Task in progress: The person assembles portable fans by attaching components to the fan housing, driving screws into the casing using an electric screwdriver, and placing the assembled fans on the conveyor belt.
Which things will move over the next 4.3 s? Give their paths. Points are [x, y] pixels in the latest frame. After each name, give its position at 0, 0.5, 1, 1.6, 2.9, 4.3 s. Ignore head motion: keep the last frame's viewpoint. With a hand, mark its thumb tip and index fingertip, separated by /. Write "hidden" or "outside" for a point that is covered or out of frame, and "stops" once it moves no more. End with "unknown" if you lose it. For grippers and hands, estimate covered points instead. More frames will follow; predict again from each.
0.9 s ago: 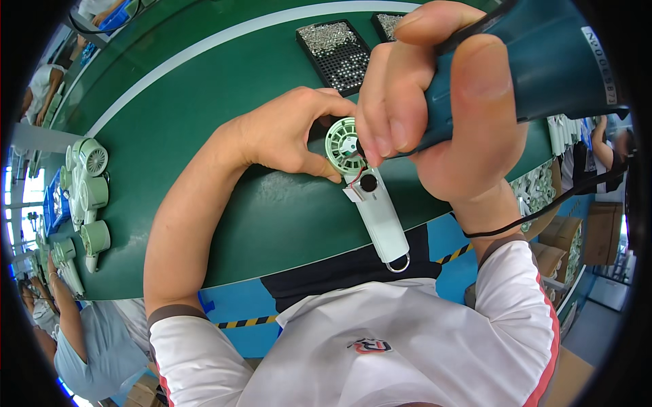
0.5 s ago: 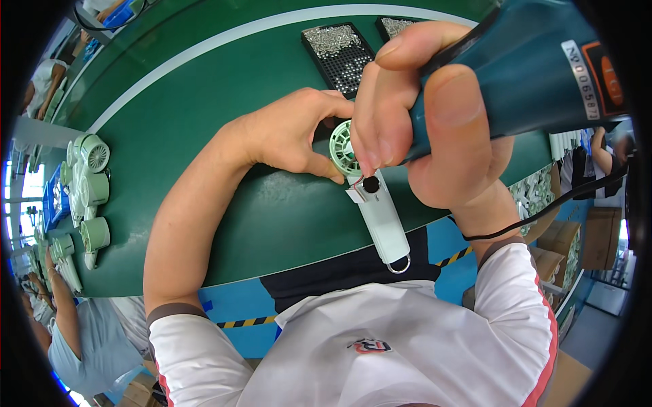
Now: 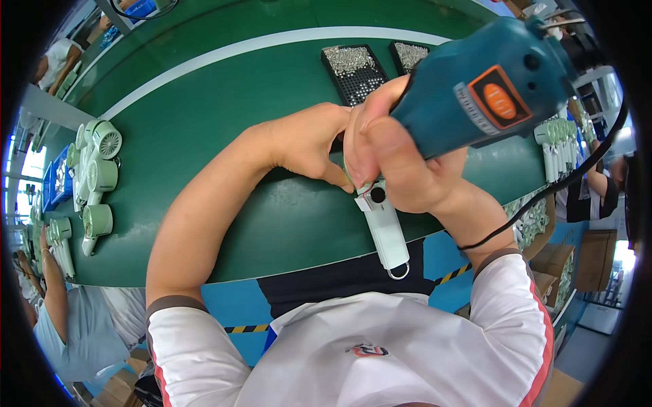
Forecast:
teal electric screwdriver: [464, 100] [432, 98] [486, 27] [442, 39] [441, 31] [450, 60]
right hand: [378, 125]/[367, 108] [354, 132]/[355, 124] [458, 2]/[444, 2] [427, 0]/[420, 5] [411, 4]/[405, 11] [378, 67]/[367, 71]

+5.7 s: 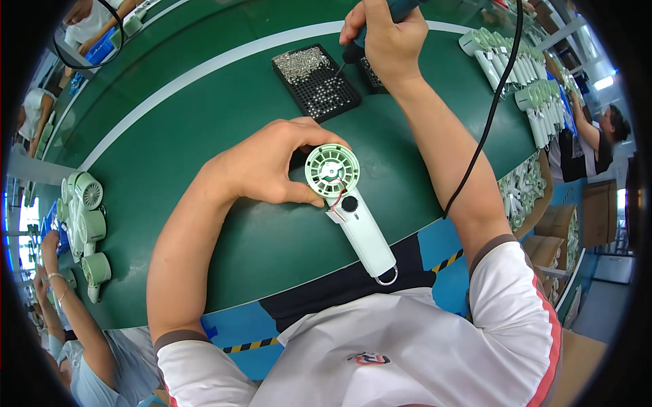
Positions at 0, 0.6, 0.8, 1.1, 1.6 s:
teal electric screwdriver: [392, 12] [389, 11] [387, 12] [375, 11] [390, 8]
right hand: outside outside/[350, 0] outside outside/[339, 2] outside

